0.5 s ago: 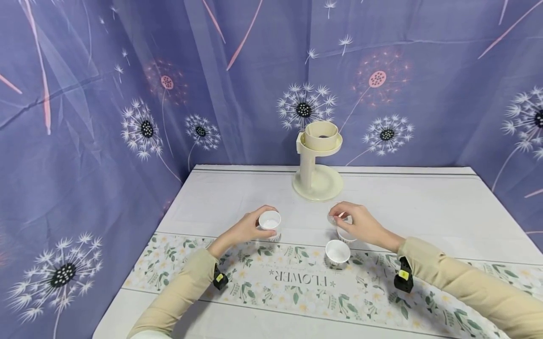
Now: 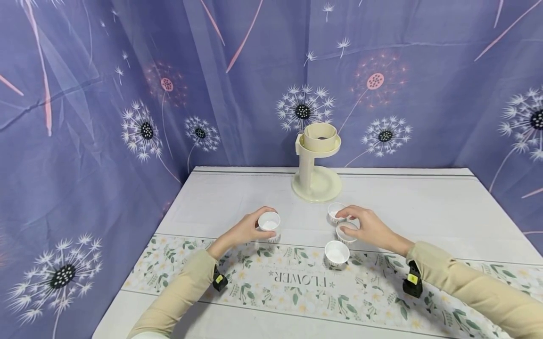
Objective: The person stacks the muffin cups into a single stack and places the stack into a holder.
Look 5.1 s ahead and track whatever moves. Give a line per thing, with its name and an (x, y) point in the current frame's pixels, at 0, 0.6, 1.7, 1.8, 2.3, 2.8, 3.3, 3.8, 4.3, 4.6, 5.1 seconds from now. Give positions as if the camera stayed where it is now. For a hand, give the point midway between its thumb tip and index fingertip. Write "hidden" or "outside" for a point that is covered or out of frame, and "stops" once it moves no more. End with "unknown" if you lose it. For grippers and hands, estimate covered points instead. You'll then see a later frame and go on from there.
white paper muffin cup: (346, 233) (347, 233) (349, 233) (348, 232) (347, 229) (343, 227) (338, 224) (335, 224) (329, 223) (326, 223) (321, 222)
right hand: (341, 223) (342, 229) (345, 232) (345, 232) (343, 227) (340, 225) (336, 223) (332, 222) (326, 222) (322, 222) (318, 221)

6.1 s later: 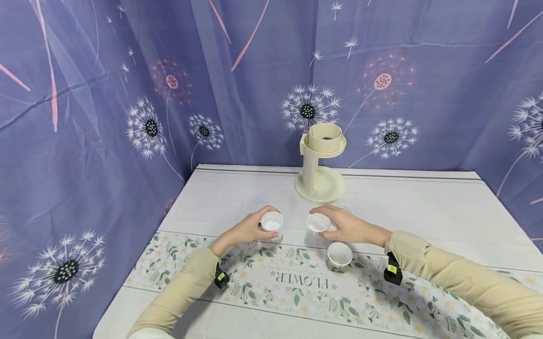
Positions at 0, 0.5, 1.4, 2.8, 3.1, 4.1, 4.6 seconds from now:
white paper muffin cup: (318, 224) (314, 226) (305, 226) (291, 213) (286, 213) (278, 216) (274, 215)
right hand: (317, 223) (313, 225) (305, 225) (290, 211) (286, 212) (278, 215) (277, 214)

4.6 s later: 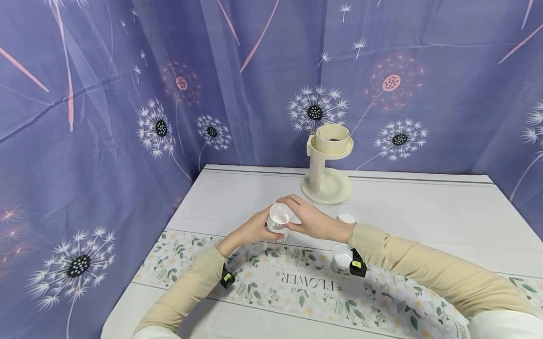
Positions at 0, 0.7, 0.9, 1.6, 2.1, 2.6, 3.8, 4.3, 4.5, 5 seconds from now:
right hand: (283, 215) (284, 219) (286, 220) (293, 223) (303, 223) (311, 229) (329, 244) (337, 253) (338, 254) (343, 255)

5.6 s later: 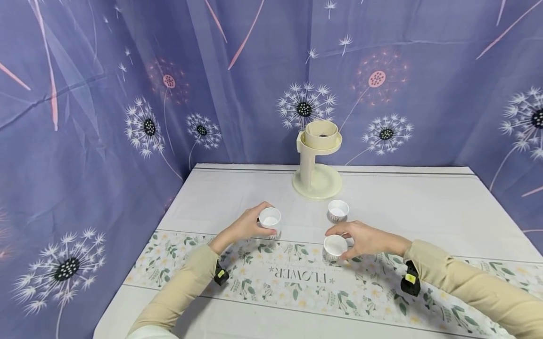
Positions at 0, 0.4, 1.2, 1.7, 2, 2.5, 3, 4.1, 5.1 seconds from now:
white paper muffin cup: (335, 248) (333, 245) (327, 235) (321, 231) (319, 229) (316, 228) (315, 226) (307, 223) (300, 221)
right hand: (335, 247) (333, 244) (325, 234) (320, 230) (318, 228) (315, 227) (314, 225) (306, 221) (300, 220)

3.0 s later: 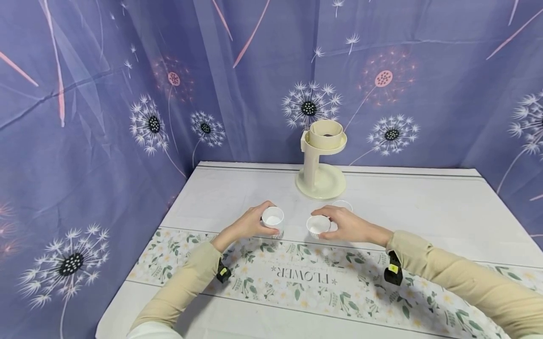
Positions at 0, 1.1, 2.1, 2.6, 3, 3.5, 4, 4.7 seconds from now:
white paper muffin cup: (318, 226) (310, 223) (303, 221) (301, 221) (299, 220) (295, 219) (292, 218) (289, 217)
right hand: (317, 225) (310, 221) (303, 220) (301, 219) (299, 218) (295, 218) (292, 217) (288, 216)

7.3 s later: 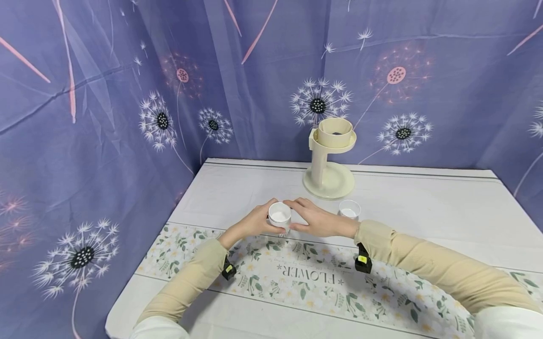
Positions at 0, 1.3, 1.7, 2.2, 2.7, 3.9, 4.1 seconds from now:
right hand: (289, 214) (308, 211) (317, 211) (328, 207) (339, 202) (352, 205) (352, 205)

